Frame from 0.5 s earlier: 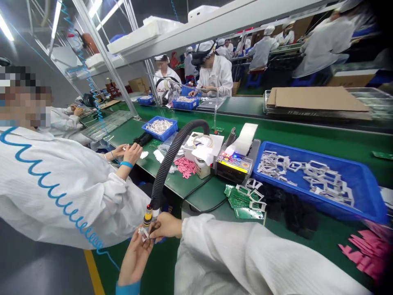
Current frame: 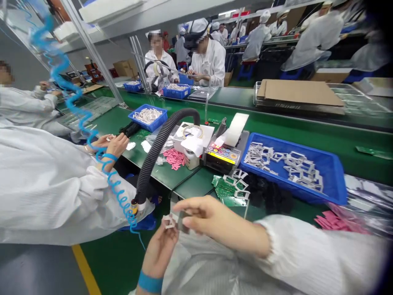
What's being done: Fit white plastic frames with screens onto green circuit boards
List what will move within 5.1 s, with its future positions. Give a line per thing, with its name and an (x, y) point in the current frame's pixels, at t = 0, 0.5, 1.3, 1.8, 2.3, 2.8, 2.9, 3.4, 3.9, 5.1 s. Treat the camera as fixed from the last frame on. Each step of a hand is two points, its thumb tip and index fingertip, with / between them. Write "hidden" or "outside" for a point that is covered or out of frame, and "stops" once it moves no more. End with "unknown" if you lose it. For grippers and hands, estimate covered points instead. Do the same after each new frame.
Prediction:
white plastic frame: (169, 221) (266, 242) (280, 255) (227, 207) (259, 233) (250, 229) (253, 232) (272, 249) (269, 248) (255, 218)
dark glass screen: (183, 221) (280, 237) (278, 230) (233, 201) (248, 211) (270, 226) (267, 225) (271, 225) (266, 224) (264, 215)
left hand: (166, 221)/(166, 216) (260, 234)/(276, 244) (290, 268)/(294, 249) (227, 206)/(228, 201) (261, 237)/(262, 228) (244, 228)/(262, 232) (245, 230)/(265, 234) (285, 286)/(285, 245) (274, 263)/(283, 248) (250, 213)/(264, 218)
right hand: (181, 223)/(172, 215) (275, 231)/(268, 226) (281, 226)/(283, 232) (268, 234)/(270, 248) (256, 220)/(249, 212) (275, 242)/(268, 216) (271, 242)/(269, 218) (275, 218)/(276, 221) (270, 216)/(273, 223) (261, 228)/(253, 201)

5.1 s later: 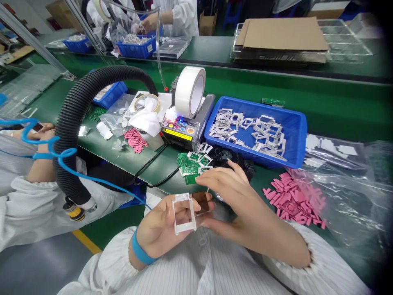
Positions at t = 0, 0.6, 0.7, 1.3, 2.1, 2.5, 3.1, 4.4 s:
white plastic frame: (184, 214) (180, 212) (189, 204) (206, 214) (203, 214) (209, 216) (203, 212) (204, 211)
dark glass screen: (201, 203) (220, 190) (218, 199) (207, 215) (203, 214) (209, 216) (203, 211) (204, 211)
left hand: (175, 211)/(198, 209) (173, 208)/(194, 202) (179, 203)/(199, 192) (200, 219)/(217, 207) (193, 206)/(210, 206) (201, 207)/(218, 209) (193, 201)/(211, 204) (197, 202)/(211, 203)
right hand: (201, 214)/(196, 186) (214, 192)/(212, 185) (220, 201)/(221, 187) (210, 227)/(207, 202) (367, 213)/(346, 208) (345, 205)/(325, 191) unknown

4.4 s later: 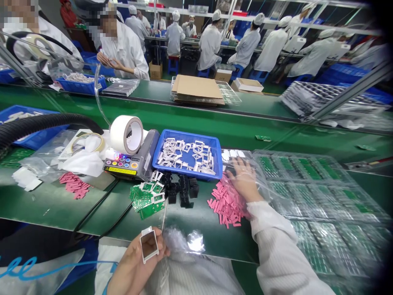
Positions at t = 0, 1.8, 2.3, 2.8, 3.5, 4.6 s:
white plastic frame: (149, 245) (149, 241) (152, 242) (159, 243) (149, 243) (137, 261)
dark glass screen: (149, 244) (149, 241) (152, 242) (159, 243) (149, 243) (137, 261)
stack of white backing sheets: hidden hidden hidden (284, 241) (206, 200) (204, 197)
left hand: (140, 238)/(157, 232) (139, 242)/(159, 230) (146, 236)/(160, 230) (152, 238)/(167, 231) (142, 240)/(159, 231) (127, 267)/(152, 249)
right hand: (228, 170)/(232, 159) (228, 167)/(231, 163) (234, 178)/(236, 176) (264, 232)/(256, 225) (208, 195)/(202, 192) (150, 225)/(144, 230)

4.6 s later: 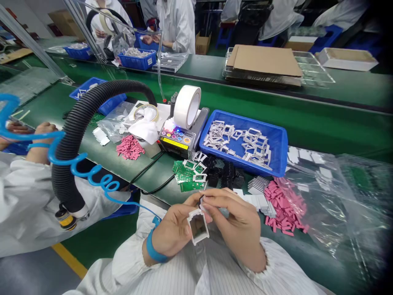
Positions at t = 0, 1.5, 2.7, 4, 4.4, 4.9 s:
white plastic frame: (198, 227) (201, 217) (223, 222) (191, 205) (194, 207) (195, 220)
dark glass screen: (198, 227) (201, 217) hidden hidden hidden hidden
single white backing sheet: (203, 204) (214, 216) (222, 221) (191, 205) (194, 206) hidden
pink rubber strip: hidden hidden (278, 223) (198, 212) (204, 211) hidden
left hand: (192, 229)/(210, 222) (200, 226)/(208, 206) (219, 226)/(225, 209) (188, 208)/(195, 195) (193, 213)/(193, 188) (191, 229)/(203, 219)
right hand: (204, 201)/(201, 203) (216, 224)/(214, 217) (280, 217)/(277, 220) (208, 226)/(199, 212) (200, 212)/(201, 205) (199, 222)/(195, 217)

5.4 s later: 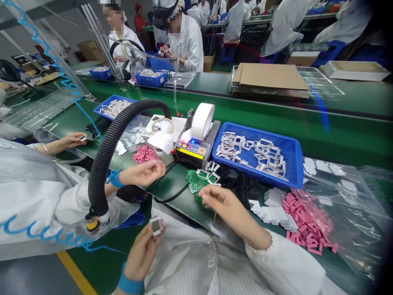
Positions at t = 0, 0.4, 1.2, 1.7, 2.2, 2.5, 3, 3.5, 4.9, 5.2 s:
white plastic frame: (156, 227) (108, 228) (138, 225) (193, 205) (197, 207) (193, 201) (177, 206) (179, 209) (226, 224) (224, 226)
dark glass screen: (156, 226) (108, 228) (138, 224) (193, 205) (197, 207) (193, 201) (177, 206) hidden hidden hidden
single white backing sheet: hidden hidden hidden hidden hidden hidden hidden (179, 208) (226, 224) (225, 226)
green circuit board: hidden hidden hidden hidden hidden hidden (201, 195) (197, 192) (222, 212) (223, 212)
left hand: (152, 223)/(156, 216) (99, 231)/(104, 220) (133, 227)/(135, 213) (189, 203)/(197, 196) (193, 204)/(200, 198) (190, 198)/(193, 194) (173, 204)/(177, 199) (179, 216)/(179, 202) (221, 214)/(227, 206) (220, 215)/(225, 205)
right hand: (200, 195)/(201, 197) (195, 166)/(197, 170) (192, 160)/(192, 167) (198, 219)/(201, 228) (205, 200)/(207, 210) (189, 209)/(189, 195) (209, 190)/(207, 188) (197, 183)/(193, 177) (228, 247)/(209, 190) (223, 209)/(217, 191)

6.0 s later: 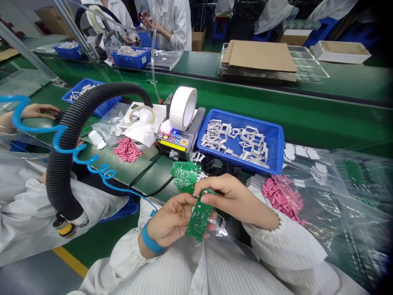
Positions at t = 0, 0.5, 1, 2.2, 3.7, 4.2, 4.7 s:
green circuit board: (200, 216) (197, 215) (191, 214) (282, 110) (317, 134) hidden hidden
white plastic frame: hidden hidden hidden (215, 188) (198, 211) hidden hidden
dark glass screen: hidden hidden hidden hidden hidden (213, 178) (159, 198)
left hand: (193, 213)/(200, 206) (189, 210)/(198, 204) (184, 213)/(192, 204) (211, 184)/(214, 176) (200, 205)/(205, 205) unknown
right hand: (198, 197)/(194, 202) (194, 193)/(192, 199) (190, 193)/(188, 197) (280, 130)/(284, 123) (204, 213)/(202, 216) (214, 184)/(217, 182) (160, 202)/(155, 200)

